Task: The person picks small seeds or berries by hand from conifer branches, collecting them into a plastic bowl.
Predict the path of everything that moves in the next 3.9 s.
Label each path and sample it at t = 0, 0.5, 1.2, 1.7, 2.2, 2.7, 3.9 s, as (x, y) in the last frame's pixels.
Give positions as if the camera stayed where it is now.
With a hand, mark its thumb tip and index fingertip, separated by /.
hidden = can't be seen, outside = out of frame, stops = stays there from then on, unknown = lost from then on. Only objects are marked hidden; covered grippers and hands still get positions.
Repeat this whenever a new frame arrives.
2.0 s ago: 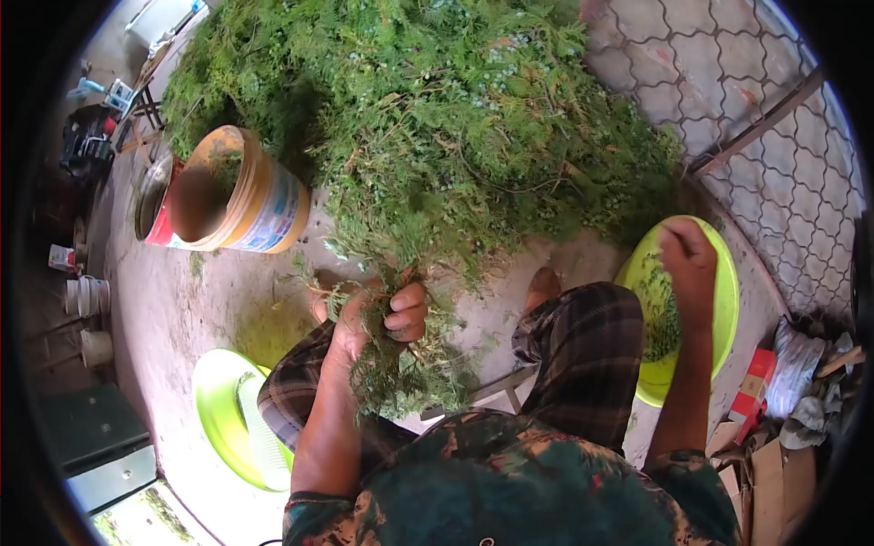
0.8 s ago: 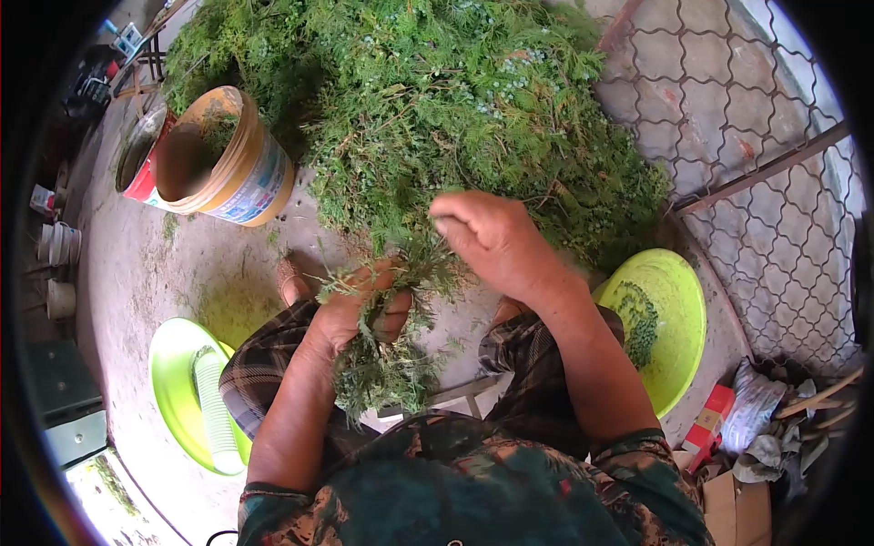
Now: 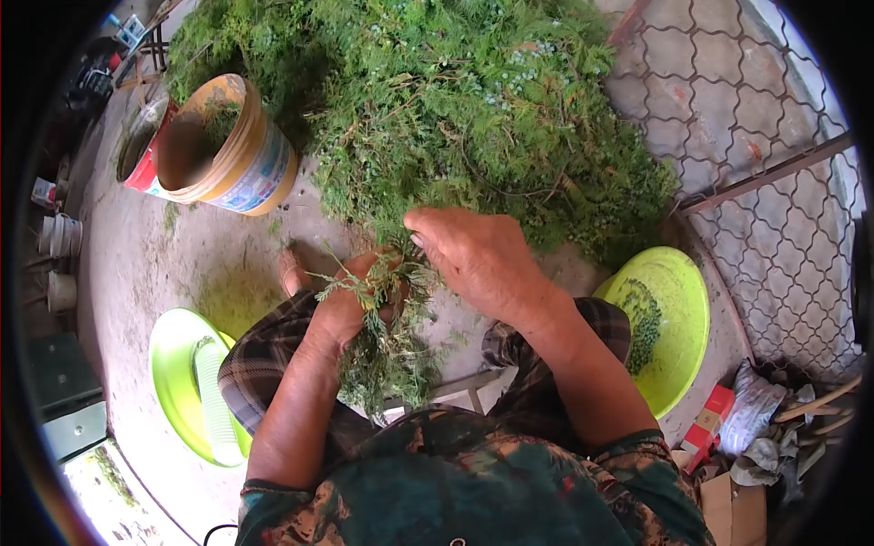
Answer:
bunch of green conifer sprigs: (371, 298) (359, 299) (336, 297) (296, 288) (316, 243) (302, 222) (300, 206)
left hand: (392, 253)/(400, 264) (372, 250)/(380, 260) (349, 241)/(360, 254) (275, 236)/(290, 225) (298, 210)/(311, 208) (293, 205)/(291, 209) (309, 207)/(268, 186)
right hand: (425, 239)/(421, 220) (441, 225)/(449, 221) (456, 172)/(452, 192) (355, 323)/(361, 336) (358, 286)/(367, 306) (379, 286)/(379, 287) (368, 274)/(371, 293)

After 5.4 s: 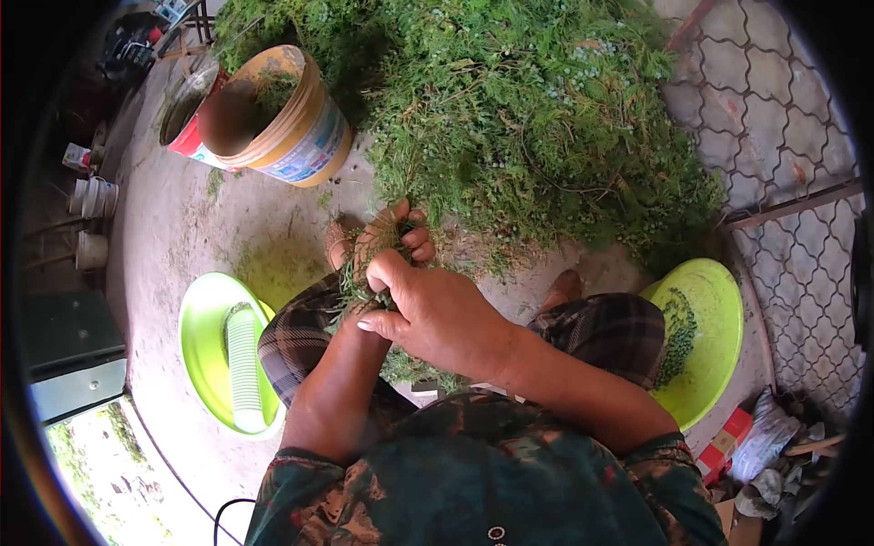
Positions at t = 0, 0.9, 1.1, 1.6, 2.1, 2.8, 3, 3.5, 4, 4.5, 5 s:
bunch of green conifer sprigs: (382, 248) (354, 216) (358, 211) (363, 224) (376, 229) (401, 233) (410, 241) (448, 352) (445, 342) stops
handful of small green berries: hidden (469, 338) (463, 290) hidden hidden (559, 326) (733, 289) hidden hidden hidden hidden
left hand: (396, 201)/(411, 216) (353, 185)/(378, 177) (370, 181)/(376, 188) (387, 193)/(400, 212) (390, 196)/(402, 217) (421, 203)/(433, 226) (423, 210)/(438, 227) (434, 336)/(441, 335) (450, 295)/(464, 267) (475, 232)/(465, 234) (473, 214)/(469, 209)
right hand: (370, 324)/(377, 280) (435, 302)/(435, 336) (423, 293)/(438, 301) (374, 284)/(368, 260) (394, 286)/(394, 278) (539, 297)/(537, 323) (746, 258)/(729, 270) (704, 336)/(704, 318) (665, 333)/(666, 319) (672, 334)/(673, 328) (677, 323)/(667, 322)

